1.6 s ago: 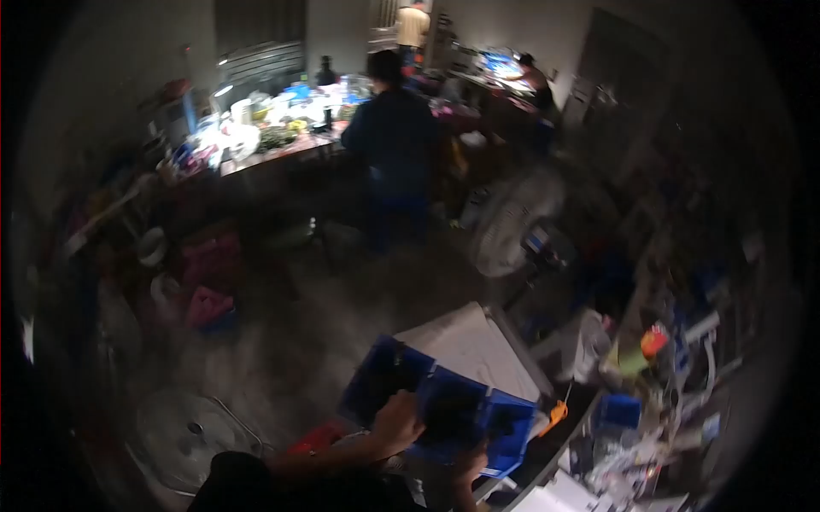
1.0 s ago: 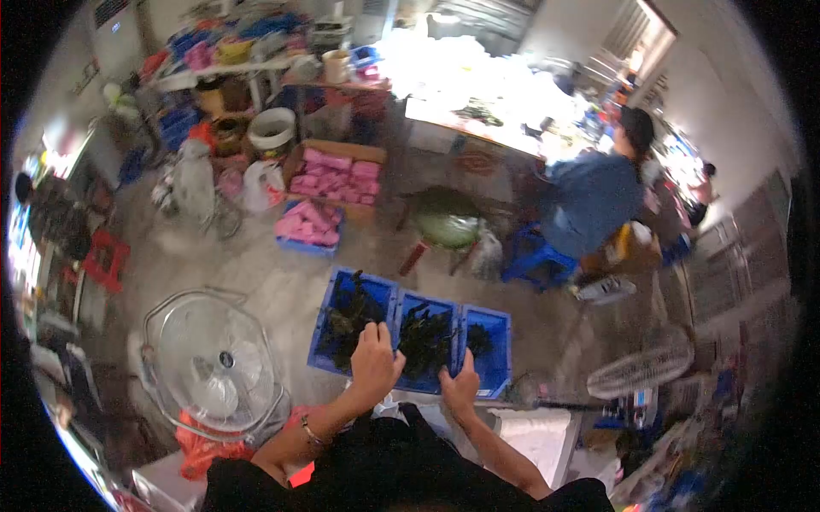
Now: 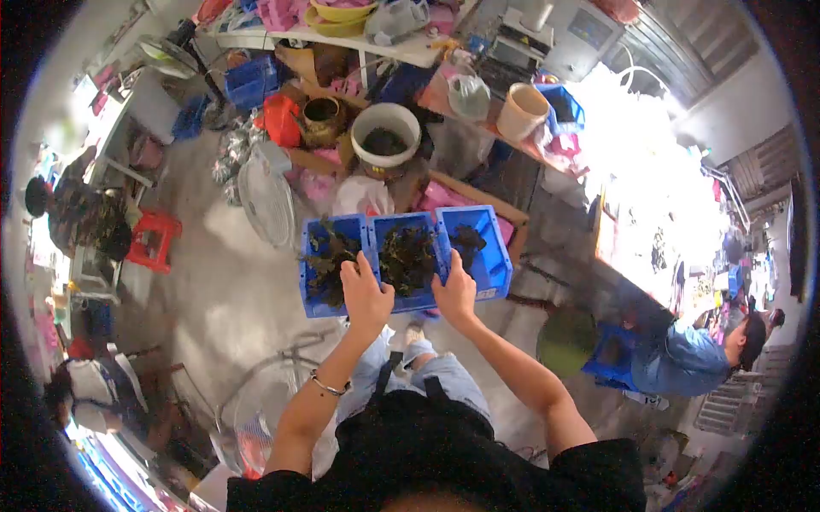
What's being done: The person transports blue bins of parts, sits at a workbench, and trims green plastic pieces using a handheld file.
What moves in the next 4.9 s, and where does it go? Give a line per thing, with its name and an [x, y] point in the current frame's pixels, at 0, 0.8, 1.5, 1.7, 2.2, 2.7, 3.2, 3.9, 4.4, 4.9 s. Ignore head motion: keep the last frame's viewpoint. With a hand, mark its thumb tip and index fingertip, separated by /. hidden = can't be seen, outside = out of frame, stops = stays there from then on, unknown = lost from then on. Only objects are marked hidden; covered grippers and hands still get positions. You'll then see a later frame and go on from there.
single blue plastic bin: [334, 264] [356, 107] [370, 110] [371, 116] [376, 120] [372, 127] [354, 121] [317, 152] [326, 151] [318, 170]
pair of blue plastic bins: [433, 257] [397, 137] [396, 144] [398, 142] [400, 139] [401, 133] [393, 132] [383, 139] [384, 132] [391, 146]
left hand: [381, 285]/[360, 254] [370, 131]/[370, 117] [372, 125]/[372, 125] [364, 131]/[368, 127] [370, 115]/[366, 117] [356, 125]/[352, 131] [335, 132]/[341, 135] [293, 161]/[300, 164] [300, 157]/[308, 160] [292, 174]/[302, 178]
right hand: [437, 278]/[455, 250] [389, 144]/[407, 142] [393, 144]/[405, 141] [395, 142]/[406, 140] [399, 147]/[406, 141] [400, 142]/[405, 137] [392, 141]/[397, 135] [393, 131]/[392, 134] [404, 128]/[402, 132] [416, 145]/[413, 149]

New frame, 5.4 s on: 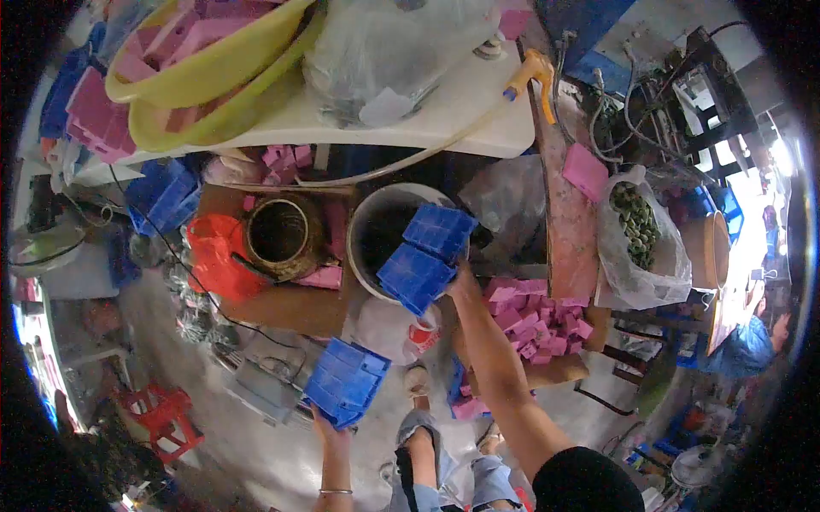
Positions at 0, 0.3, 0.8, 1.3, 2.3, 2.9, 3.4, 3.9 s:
single blue plastic bin: [346, 381] [325, 386] [450, 469] outside hidden hidden hidden hidden
pair of blue plastic bins: [425, 259] [423, 279] [534, 475] outside hidden hidden hidden hidden
left hand: [309, 402]/[323, 388] [296, 415]/[305, 405] [447, 500]/[432, 491] outside unknown
right hand: [447, 257]/[447, 249] [434, 319]/[432, 311] [530, 495]/[527, 491] outside unknown

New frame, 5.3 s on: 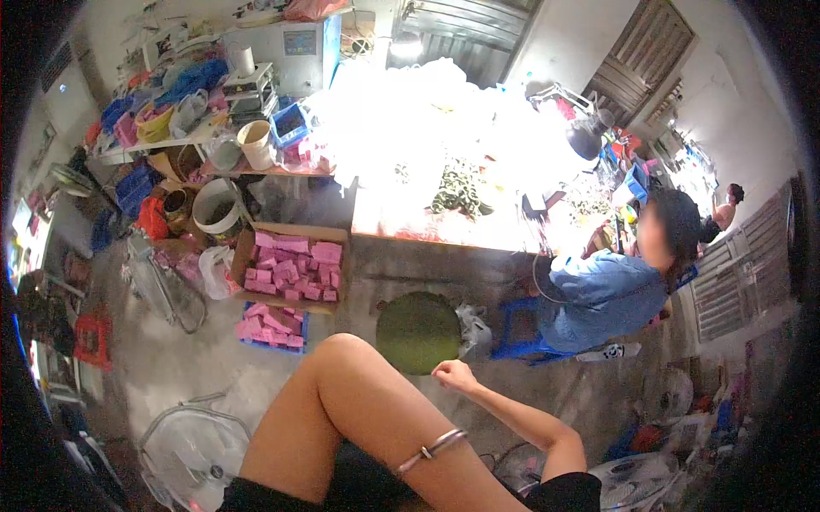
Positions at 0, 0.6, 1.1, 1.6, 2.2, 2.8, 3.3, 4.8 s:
left hand: [574, 491]/[585, 483] [130, 254]/[163, 261] [229, 133]/[246, 144] [355, 280]/[350, 291] [373, 322]/[370, 326] unknown
right hand: [437, 373]/[434, 375] [379, 350]/[379, 349] [392, 298]/[392, 299] [464, 277]/[464, 282] [461, 310]/[467, 315] [460, 262]/[456, 262] [515, 248]/[511, 248] [489, 248]/[483, 256]

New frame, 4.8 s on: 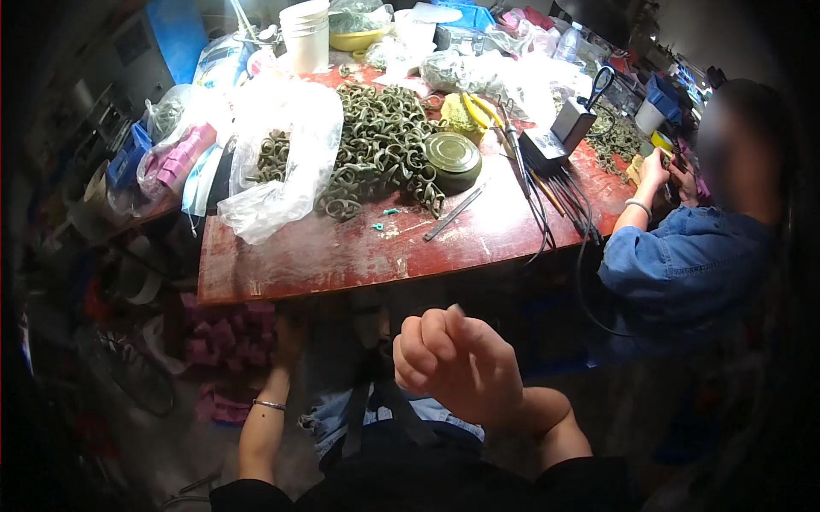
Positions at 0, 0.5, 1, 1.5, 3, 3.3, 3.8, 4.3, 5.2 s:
thin dark metal file: [455, 212] [455, 212] [455, 212] [456, 219] [363, 247] [377, 220] [397, 207] [389, 205] [404, 221]
green looped plastic piece: hidden hidden hidden hidden [333, 209] [331, 201] [336, 208] [333, 218] [341, 227]
left hand: [306, 312]/[303, 298] [295, 331]/[292, 313] [299, 284]/[298, 268] [306, 304]/[308, 284] [304, 251]/[312, 237] [318, 225]/[312, 178] [332, 230]/[337, 196] [332, 230]/[341, 201] [348, 246]/[346, 208]
right hand: [459, 322]/[446, 350] [400, 233]/[397, 249] [431, 157]/[431, 156] [461, 214]/[455, 204] [332, 226]/[331, 210] [335, 216]/[332, 193] [366, 201]/[363, 186] [353, 193]/[356, 202] [370, 212]/[371, 215]

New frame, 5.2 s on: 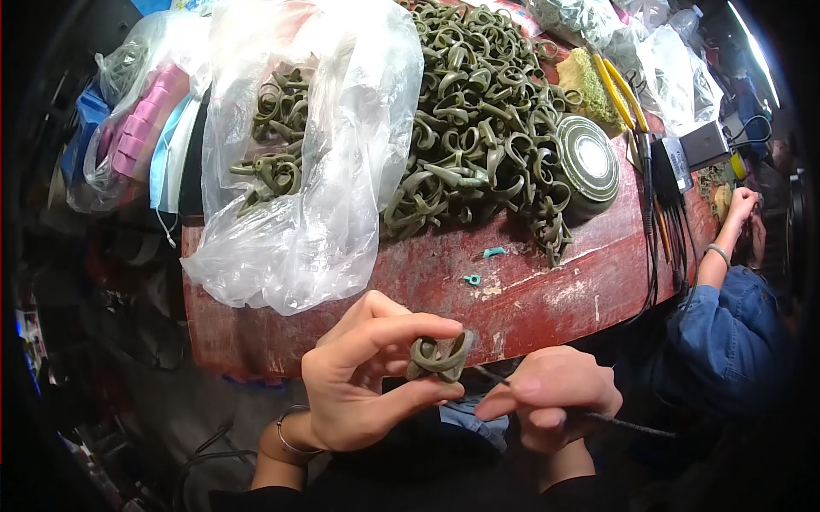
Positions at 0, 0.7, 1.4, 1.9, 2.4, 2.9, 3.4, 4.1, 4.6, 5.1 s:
thin dark metal file: [574, 408] [589, 386] [601, 380] [600, 428] [577, 445] [554, 451] [541, 454] [611, 334] [572, 440] [567, 442]
green looped plastic piece: [439, 356] [468, 366] [475, 383] [480, 390] [477, 394] [474, 390] [473, 387] [473, 384] [470, 374] [470, 365]
left hand: [451, 389]/[451, 322] [461, 390]/[466, 341] [480, 424]/[482, 367] [466, 399]/[479, 352] [464, 417]/[465, 363] [472, 411]/[469, 358] [473, 412]/[456, 364] [456, 393]/[474, 357] [437, 391]/[445, 370] [440, 383]/[450, 364]
right hand: [541, 438]/[519, 385] [526, 402]/[512, 368] [552, 406]/[527, 380] [548, 466]/[525, 410] [501, 451]/[522, 405] [489, 437]/[514, 415] [477, 411]/[506, 402] [612, 331]/[550, 321] [480, 421]/[499, 394] [488, 445]/[512, 407]

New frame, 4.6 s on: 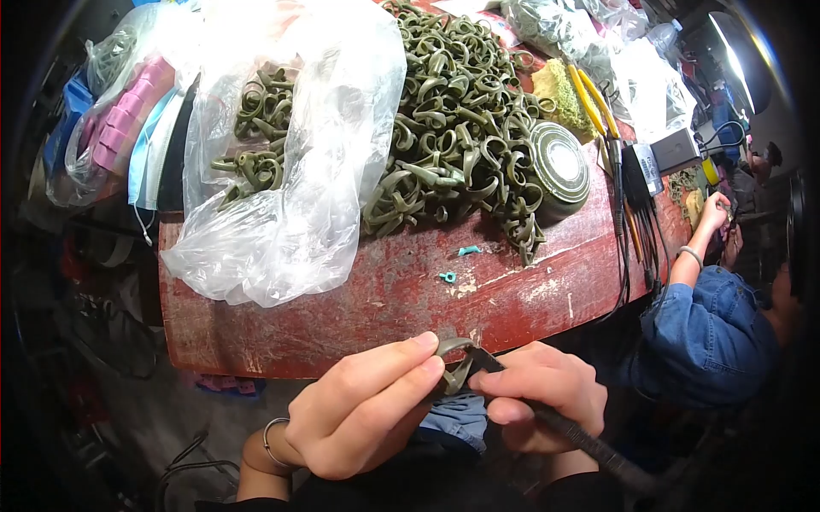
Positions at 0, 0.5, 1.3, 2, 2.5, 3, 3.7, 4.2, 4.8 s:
thin dark metal file: [561, 422] [557, 424] [578, 394] [579, 373] [538, 423] [507, 382] [535, 385] [547, 388] [478, 390]
green looped plastic piece: [454, 364] [453, 355] [458, 352] [448, 345] [446, 356] [437, 350] [430, 351] [435, 356] [409, 357]
left hand: [421, 383]/[430, 358] [424, 375]/[434, 353] [437, 378]/[447, 352] [418, 347]/[439, 340] [410, 350]/[441, 352] [418, 359]/[432, 331] [420, 357]/[409, 346] [424, 364]/[419, 349] [397, 362]/[396, 325]
right hand: [467, 410]/[484, 380] [477, 433]/[498, 392] [537, 423]/[534, 364] [578, 382]/[540, 346] [476, 428]/[465, 401] [449, 372]/[460, 350] [516, 417]/[472, 390] [512, 405]/[478, 378] [419, 381]/[427, 359]

